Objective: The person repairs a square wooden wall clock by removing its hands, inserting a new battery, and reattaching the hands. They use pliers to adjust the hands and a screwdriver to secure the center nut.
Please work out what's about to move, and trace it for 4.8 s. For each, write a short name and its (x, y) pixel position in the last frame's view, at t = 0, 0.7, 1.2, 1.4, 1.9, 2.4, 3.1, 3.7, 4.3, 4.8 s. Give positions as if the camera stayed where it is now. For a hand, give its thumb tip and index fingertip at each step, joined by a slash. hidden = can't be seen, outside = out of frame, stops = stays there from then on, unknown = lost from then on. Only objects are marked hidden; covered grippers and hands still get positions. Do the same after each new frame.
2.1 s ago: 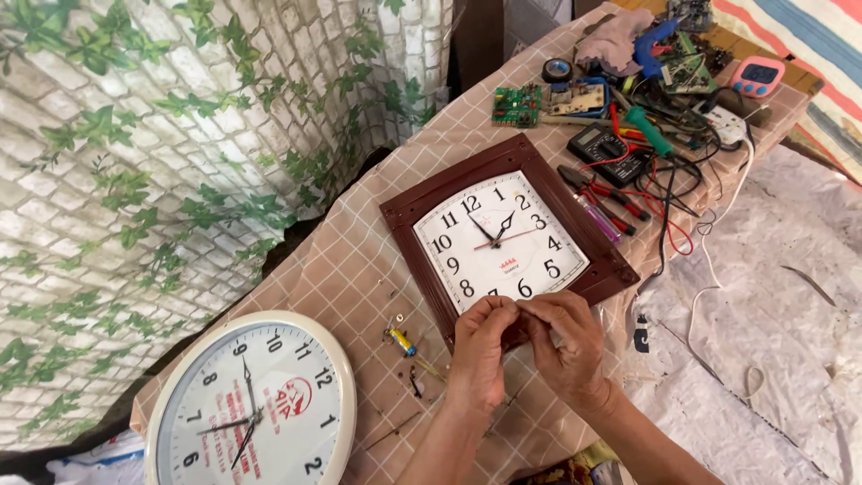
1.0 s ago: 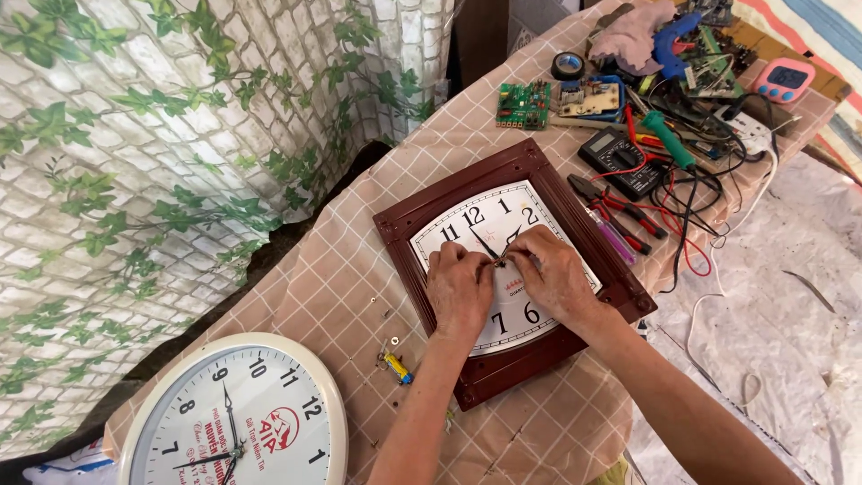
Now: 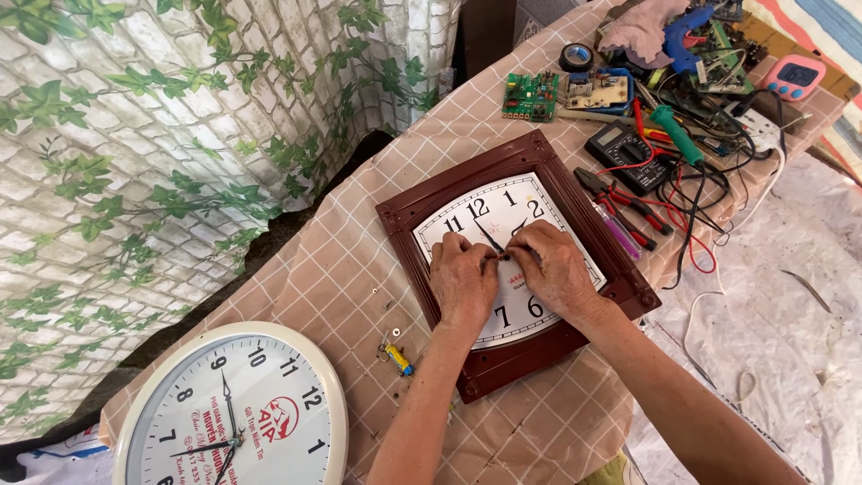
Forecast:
left hand: (491, 262)/(490, 261) (490, 263)/(489, 261) (435, 307)/(428, 290) (422, 329)/(416, 313) stops

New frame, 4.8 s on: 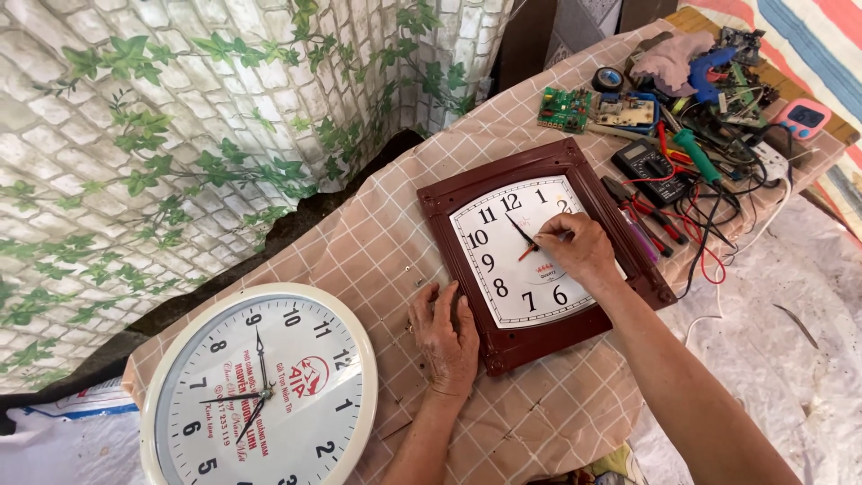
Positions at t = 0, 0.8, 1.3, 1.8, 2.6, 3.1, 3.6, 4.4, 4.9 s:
thin red second hand: (528, 251) (527, 250) (533, 242) (538, 231) (539, 230) (541, 233) (549, 218) (543, 220) (540, 222)
left hand: (461, 298)/(456, 282) (460, 295)/(456, 281) (459, 294)/(456, 278) (462, 293)/(458, 279) (464, 293)/(461, 278) (510, 274)/(499, 258) (533, 247)/(525, 248) (527, 251)/(526, 232) (534, 253)/(532, 238)
right hand: (543, 239)/(542, 236) (539, 240)/(541, 241) (534, 240)/(538, 243) (542, 236)/(543, 234) (541, 236)/(541, 234) (543, 235)/(542, 237) (542, 236)/(543, 240) (544, 237)/(543, 239) (659, 231)/(664, 217)

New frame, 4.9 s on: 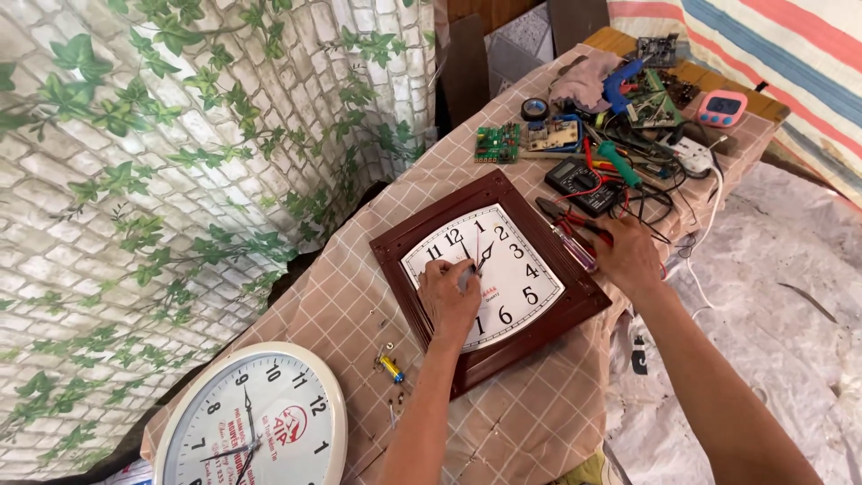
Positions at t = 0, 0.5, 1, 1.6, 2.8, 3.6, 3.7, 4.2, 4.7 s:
red and black pliers: (571, 224) (579, 226) (585, 232) (582, 234) (509, 288) stops
left hand: (475, 280)/(472, 268) (472, 279)/(471, 266) (476, 277)/(471, 269) (476, 283)/(472, 267) (474, 283)/(468, 267) (485, 247)/(466, 259) stops
right hand: (592, 240)/(597, 226) (603, 237)/(609, 226) (604, 251)/(606, 235) (592, 262)/(606, 239) (537, 305)/(510, 282) (528, 296)/(502, 276) stops

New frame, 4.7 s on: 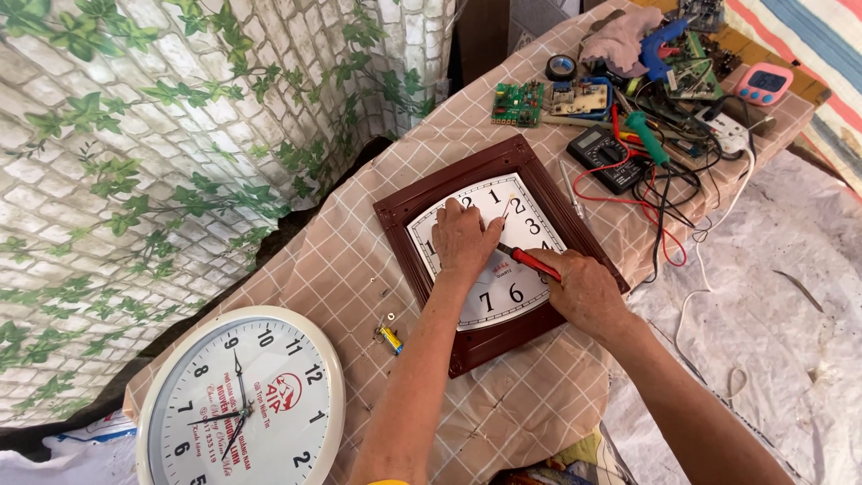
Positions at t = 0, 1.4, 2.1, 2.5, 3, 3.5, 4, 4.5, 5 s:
red and black pliers: (531, 261) (532, 261) (534, 267) (528, 267) (522, 266) (513, 262) stops
left hand: (501, 222)/(479, 233) (472, 262)/(463, 248) (499, 232)/(501, 234) (498, 234)/(500, 234) (488, 255)/(496, 231) stops
right hand: (547, 276)/(521, 255) (548, 280)/(529, 259) (539, 285)/(530, 252) (540, 287)/(525, 248) (531, 287)/(508, 240) stops

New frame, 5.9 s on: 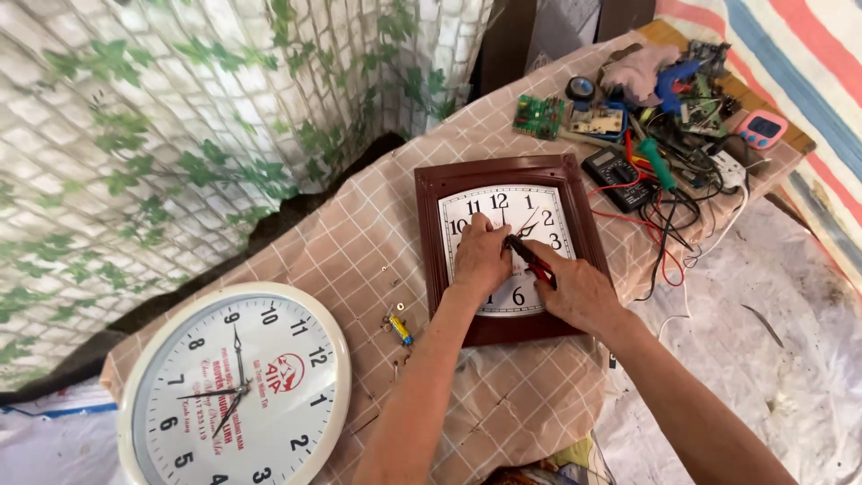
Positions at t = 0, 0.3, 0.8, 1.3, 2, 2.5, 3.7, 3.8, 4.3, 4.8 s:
red and black pliers: (535, 263) (554, 270) (613, 280) (548, 273) (542, 270) stops
left hand: (507, 253)/(510, 234) (507, 257)/(509, 235) (509, 258)/(508, 235) (457, 280)/(439, 241) (461, 297)/(430, 262) stops
right hand: (542, 284)/(525, 246) (549, 290)/(542, 244) (595, 306)/(598, 257) (549, 292)/(539, 255) (549, 292)/(537, 254) (542, 294)/(530, 257) stops

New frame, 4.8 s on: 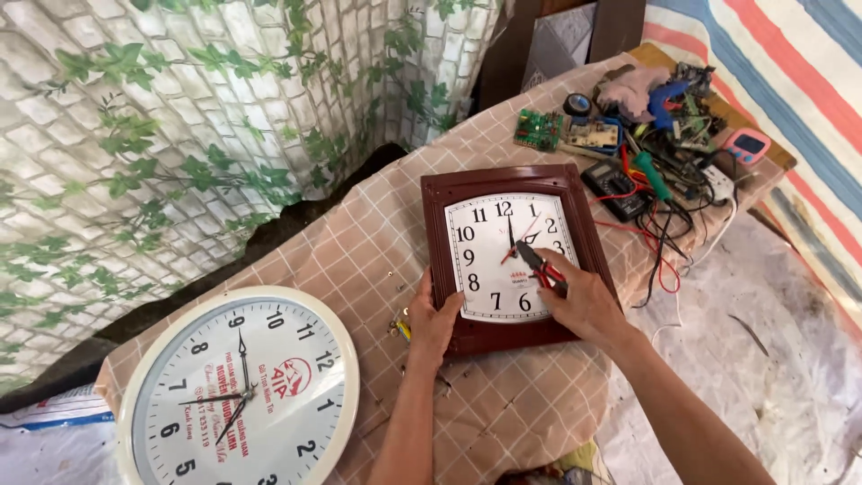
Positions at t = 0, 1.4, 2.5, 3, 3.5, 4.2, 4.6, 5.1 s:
red and black pliers: (544, 269) (624, 239) (614, 226) stops
thin red second hand: (523, 237) (523, 237) (523, 237) (523, 237) (502, 248) stops
left hand: (464, 294)/(440, 262) (456, 295)/(419, 264) stops
right hand: (545, 294)/(535, 253) (623, 251)/(625, 228) (533, 244)/(525, 235) (517, 254)/(511, 251) (514, 253)/(511, 250) (517, 252)/(511, 251) (517, 253)/(514, 251) (521, 250)/(522, 248)

